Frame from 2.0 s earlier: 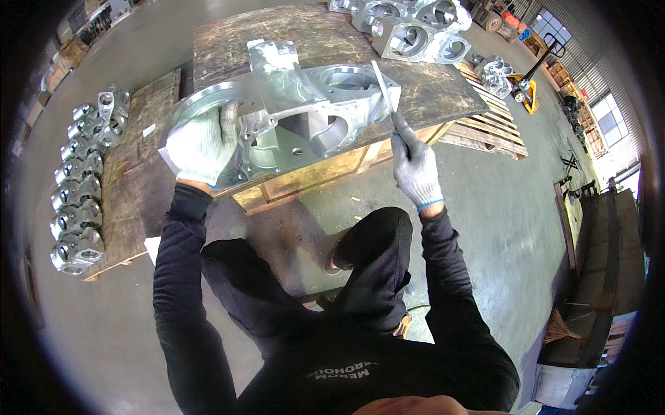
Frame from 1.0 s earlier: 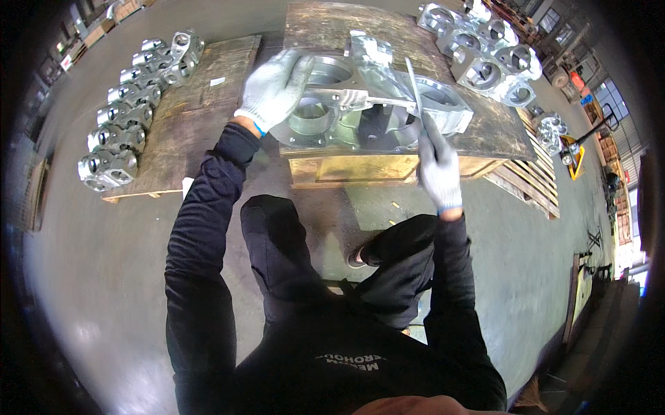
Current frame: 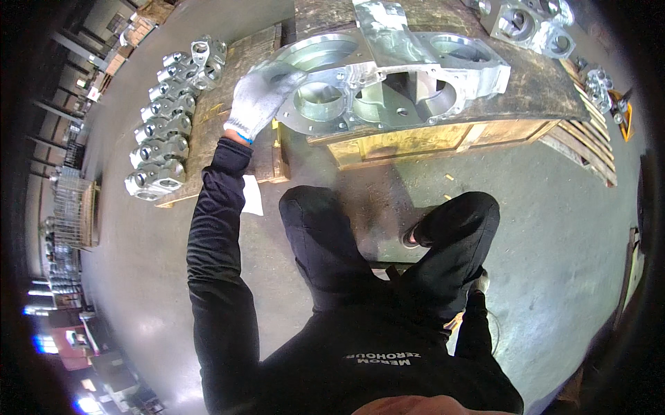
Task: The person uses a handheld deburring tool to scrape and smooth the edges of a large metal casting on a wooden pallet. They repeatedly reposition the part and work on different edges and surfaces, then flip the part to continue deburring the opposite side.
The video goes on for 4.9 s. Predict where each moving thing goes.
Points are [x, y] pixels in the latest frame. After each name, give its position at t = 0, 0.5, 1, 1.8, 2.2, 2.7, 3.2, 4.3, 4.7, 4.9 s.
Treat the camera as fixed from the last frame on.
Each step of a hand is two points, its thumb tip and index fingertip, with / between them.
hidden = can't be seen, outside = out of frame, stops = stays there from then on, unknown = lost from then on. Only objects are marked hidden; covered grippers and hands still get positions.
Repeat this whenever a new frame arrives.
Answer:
large silver metal casting: [393, 75] [383, 84] [334, 60] [361, 95] [388, 76] [382, 52] [387, 59] [380, 73] [386, 69] [387, 70]
blue-handled deburring tool: hidden hidden [473, 281] [513, 204] [536, 119] [486, 13] [390, 125] [366, 147] [361, 119] [398, 98]
left hand: [293, 81]/[291, 74] [271, 84]/[269, 70] [221, 66]/[222, 56] [239, 79]/[240, 68] [274, 67]/[280, 71] [302, 56]/[303, 64] [320, 65]/[316, 77] [329, 88]/[330, 81] [322, 91]/[323, 80] [319, 94]/[321, 83]
right hand: [477, 263]/[476, 265] [463, 260]/[469, 258] [444, 291]/[455, 288] [479, 270]/[480, 281] [526, 118]/[529, 114] [477, 16]/[491, 17] [397, 141]/[400, 120] [357, 140]/[370, 137] [352, 129]/[369, 128] [384, 104]/[395, 110]

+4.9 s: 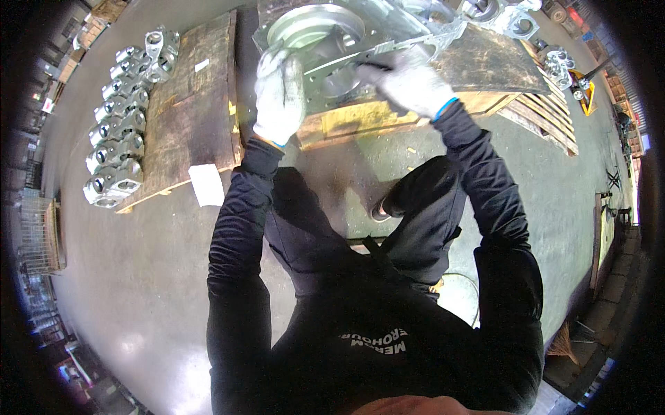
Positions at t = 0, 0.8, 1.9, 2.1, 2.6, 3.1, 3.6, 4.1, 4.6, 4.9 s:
large silver metal casting: [364, 41] [372, 37] [374, 38] [379, 39] [376, 42] [375, 40] [353, 47] [346, 40] [361, 49] [373, 59]
blue-handled deburring tool: [374, 67] [382, 98] [363, 1] [364, 4] [390, 39] [413, 63] [276, 21] hidden hidden hidden
left hand: [295, 65]/[296, 54] [341, 44]/[317, 67] [345, 56]/[333, 60] [345, 59]/[334, 58] [346, 53]/[333, 59] [347, 49]/[333, 61] [355, 51]/[339, 57] [361, 51]/[344, 60] [363, 51]/[346, 51] [362, 48]/[358, 34]
right hand: [360, 73]/[368, 81] [371, 99]/[373, 90] [363, 7]/[372, 3] [364, 9]/[372, 5] [391, 46]/[396, 35] [407, 67]/[409, 51] [280, 27]/[276, 16] [282, 22]/[277, 16] [292, 49]/[288, 38] [291, 59]/[277, 48]

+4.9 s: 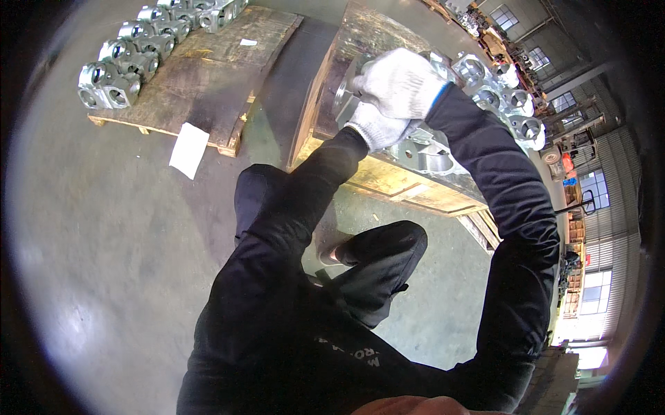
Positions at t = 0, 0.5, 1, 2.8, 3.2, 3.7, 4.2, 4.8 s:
large silver metal casting: [416, 133] [429, 123] [435, 127] stops
blue-handled deburring tool: hidden [498, 145] [480, 142] [482, 166] [484, 191] [478, 180] stops
left hand: [416, 121]/[415, 110] [406, 119]/[393, 112] [399, 116]/[391, 110] [402, 131]/[390, 109] [407, 133]/[385, 115] [409, 135]/[386, 119] [409, 136]/[390, 119] [412, 137]/[392, 122]
right hand: [375, 98]/[368, 82] [489, 146]/[494, 138] [476, 142]/[477, 134] [480, 166]/[483, 156] [481, 189]/[486, 183] [476, 176]/[480, 178] stops

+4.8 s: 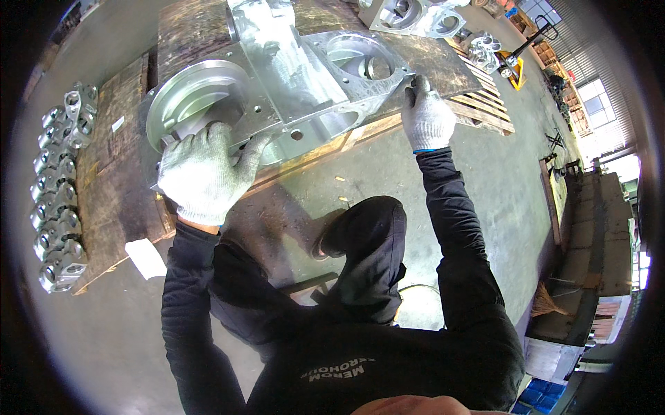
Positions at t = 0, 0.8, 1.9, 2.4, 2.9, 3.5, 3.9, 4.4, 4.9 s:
large silver metal casting: [286, 91] [282, 93] [279, 95] [280, 95] [279, 94] [282, 94] [276, 103] [276, 97] [276, 95]
blue-handled deburring tool: [412, 91] [414, 93] [384, 118] [389, 111] [363, 116] [355, 119] [348, 120] [285, 140] [368, 132]
left hand: [264, 135]/[224, 146] [263, 137]/[224, 143] [264, 133]/[224, 133] [262, 132]/[222, 140] [266, 130]/[225, 139] [260, 128]/[226, 132] [240, 121]/[225, 128] [239, 120]/[225, 128] [174, 93]/[148, 85]
right hand: [409, 91]/[417, 82] [411, 91]/[417, 83] [379, 117]/[388, 103] [382, 110]/[390, 100] [359, 114]/[373, 104] [343, 120]/[360, 107] [339, 119]/[352, 111] [266, 148]/[283, 139] [351, 133]/[365, 116]

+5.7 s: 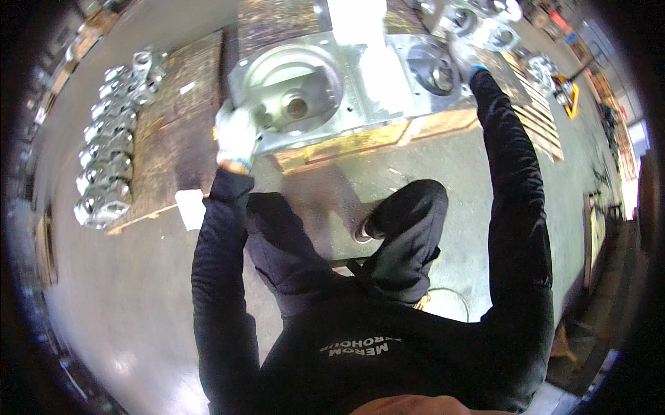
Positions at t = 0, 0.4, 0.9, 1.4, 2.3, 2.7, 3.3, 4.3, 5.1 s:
large silver metal casting: [359, 83] [348, 84] [379, 79] [366, 85] [379, 84] [384, 84] [380, 95] [405, 85] [345, 65]
blue-handled deburring tool: hidden hidden hidden hidden [424, 130] [408, 126] [447, 98] [432, 128] hidden
left hand: [252, 108]/[257, 102] [262, 158]/[247, 145] [264, 63]/[266, 64] [225, 110]/[235, 96] [344, 24]/[344, 11] [357, 30]/[356, 18] [370, 23]/[369, 10] outside [423, 16]/outside
right hand: [448, 30]/[447, 42] [436, 6]/[436, 11] [474, 71]/[460, 71] [465, 88]/[459, 86] [419, 125]/[423, 128] [403, 119]/[406, 125] [439, 93]/[444, 102] [433, 121]/[431, 123] [473, 92]/[464, 88]

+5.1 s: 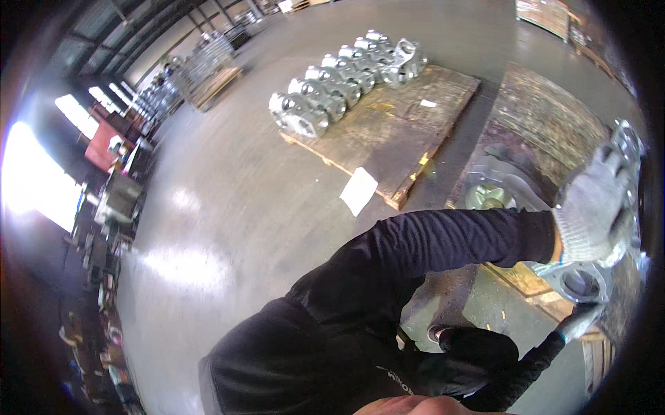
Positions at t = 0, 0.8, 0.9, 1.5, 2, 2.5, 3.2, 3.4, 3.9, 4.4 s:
large silver metal casting: [551, 207] [540, 190] [546, 195] [541, 182] [542, 185] [534, 180] [543, 193] [540, 192] [540, 199] [544, 201]
blue-handled deburring tool: hidden hidden [556, 307] [572, 283] [541, 298] [571, 294] [535, 310] [574, 301] [585, 204] [581, 198]
left hand: [618, 213]/[619, 176] [574, 110]/[560, 95] [578, 129]/[558, 109] [549, 98]/[543, 79] [551, 93]/[548, 79] [547, 83]/[545, 71] [547, 102]/[545, 92] [570, 114]/[565, 106] [577, 122]/[574, 111] [579, 124]/[577, 111]
right hand: [603, 306]/[601, 297] [555, 279]/[561, 272] [556, 298]/[566, 289] [570, 280]/[577, 274] [540, 292]/[543, 293] [562, 291]/[566, 287] [530, 300]/[533, 294] [580, 293]/[579, 285] [578, 200]/[588, 188] [573, 184]/[584, 183]

